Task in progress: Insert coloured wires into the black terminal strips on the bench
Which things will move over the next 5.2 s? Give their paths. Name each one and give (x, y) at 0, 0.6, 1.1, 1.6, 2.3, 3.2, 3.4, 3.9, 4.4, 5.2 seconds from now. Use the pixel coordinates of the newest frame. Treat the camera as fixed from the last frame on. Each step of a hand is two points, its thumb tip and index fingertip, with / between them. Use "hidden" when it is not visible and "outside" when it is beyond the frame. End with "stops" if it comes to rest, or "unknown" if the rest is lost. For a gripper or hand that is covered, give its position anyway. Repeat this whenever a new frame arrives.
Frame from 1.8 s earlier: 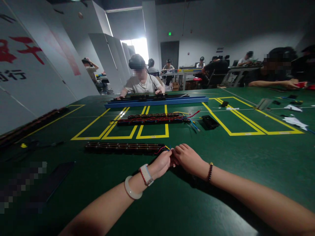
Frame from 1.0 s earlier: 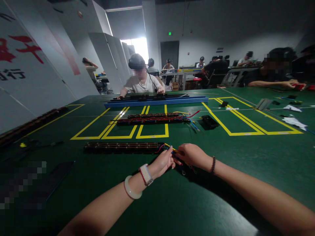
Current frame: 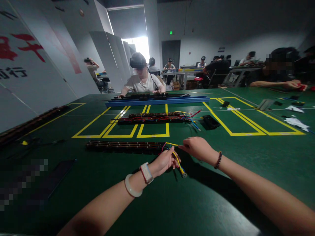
left hand: (175, 147)/(178, 156) (176, 149)/(184, 157) (176, 148)/(183, 162) (175, 150)/(182, 157) (180, 155)/(183, 163) (176, 154)/(174, 162) (175, 158)/(170, 160) (168, 148)/(167, 143) (164, 146)/(164, 142) (188, 178)/(192, 171)
right hand: (180, 147)/(188, 150) (181, 144)/(184, 143) (182, 157)/(174, 157) (170, 141)/(169, 141) (159, 145)/(162, 145) (180, 145)/(181, 145) (180, 144)/(181, 144) (180, 144)/(180, 145) (180, 144)/(180, 145) (179, 140)/(177, 139)

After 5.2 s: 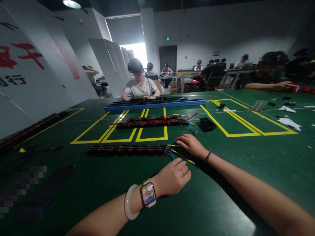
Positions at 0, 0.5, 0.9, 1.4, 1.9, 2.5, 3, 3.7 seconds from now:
black terminal strip with yellow and blue wires: (128, 150) (127, 150) (129, 144) (147, 128) (146, 128) (146, 128) stops
left hand: (187, 180)/(191, 173) (178, 182)/(182, 176) (176, 180)/(178, 175) (177, 182)/(179, 178) (176, 180)/(177, 177) stops
right hand: (177, 143)/(176, 142) (157, 154)/(161, 146) (157, 140)/(163, 135) (160, 128)/(164, 121) (153, 126)/(156, 121) (149, 127)/(153, 122) unknown

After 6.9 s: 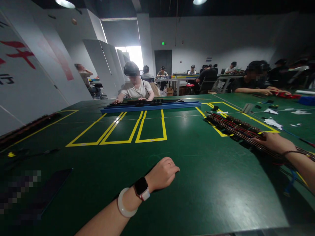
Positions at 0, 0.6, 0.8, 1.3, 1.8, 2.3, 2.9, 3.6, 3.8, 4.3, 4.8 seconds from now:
black terminal strip with red, blue and green wires: hidden (231, 109) (194, 112) (132, 137) (116, 150) (119, 152) (125, 150) (124, 151) stops
small black plastic housing: hidden hidden hidden (212, 141) (197, 151) (205, 144) stops
left hand: (175, 173)/(180, 172) (176, 175)/(180, 173) (176, 175)/(180, 173) (176, 178)/(180, 177) (179, 188)/(179, 187) (176, 178)/(176, 177) (172, 157)/(172, 159) (178, 156)/(178, 155) (178, 153)/(178, 154) (178, 155)/(179, 158) (179, 161)/(176, 165)

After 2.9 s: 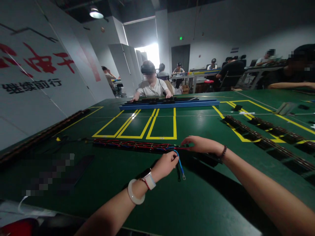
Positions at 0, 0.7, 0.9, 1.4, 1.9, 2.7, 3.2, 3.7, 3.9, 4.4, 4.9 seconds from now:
left hand: (180, 158)/(179, 160) (187, 157)/(186, 157) (187, 154)/(187, 155) (187, 156)/(187, 160) (186, 163)/(183, 166) (182, 158)/(184, 161) (183, 161)/(184, 164) (182, 159)/(184, 162) (182, 159)/(184, 164) (183, 162)/(182, 168) (182, 158)/(184, 164)
right hand: (188, 149)/(181, 146) (190, 155)/(185, 152) (190, 159)/(184, 152) (189, 161)/(185, 153) (185, 143)/(188, 142) (189, 162)/(182, 157) (167, 141)/(172, 146) (191, 152)/(186, 148) (190, 152)/(186, 148) (182, 156)/(178, 141) (193, 151)/(188, 143)

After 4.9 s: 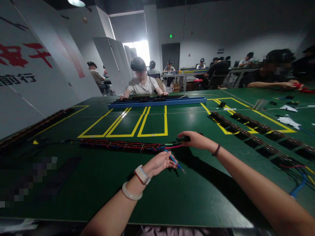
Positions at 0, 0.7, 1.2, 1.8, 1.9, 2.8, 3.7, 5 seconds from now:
right hand: (182, 145)/(178, 138) (183, 148)/(180, 148) (177, 158)/(178, 157) (178, 142)/(181, 143) (177, 141)/(179, 141) (177, 157)/(172, 152) (169, 147)/(167, 141) (169, 147)/(167, 135)

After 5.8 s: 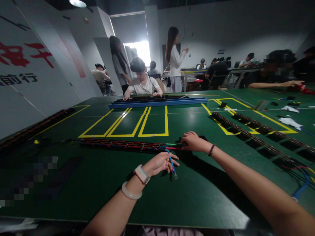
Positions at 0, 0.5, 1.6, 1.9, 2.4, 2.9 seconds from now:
right hand: (183, 149)/(182, 146) (176, 156)/(180, 156) (177, 146)/(177, 142) (178, 158)/(172, 152) (168, 140)/(171, 144) (162, 146)/(164, 144)

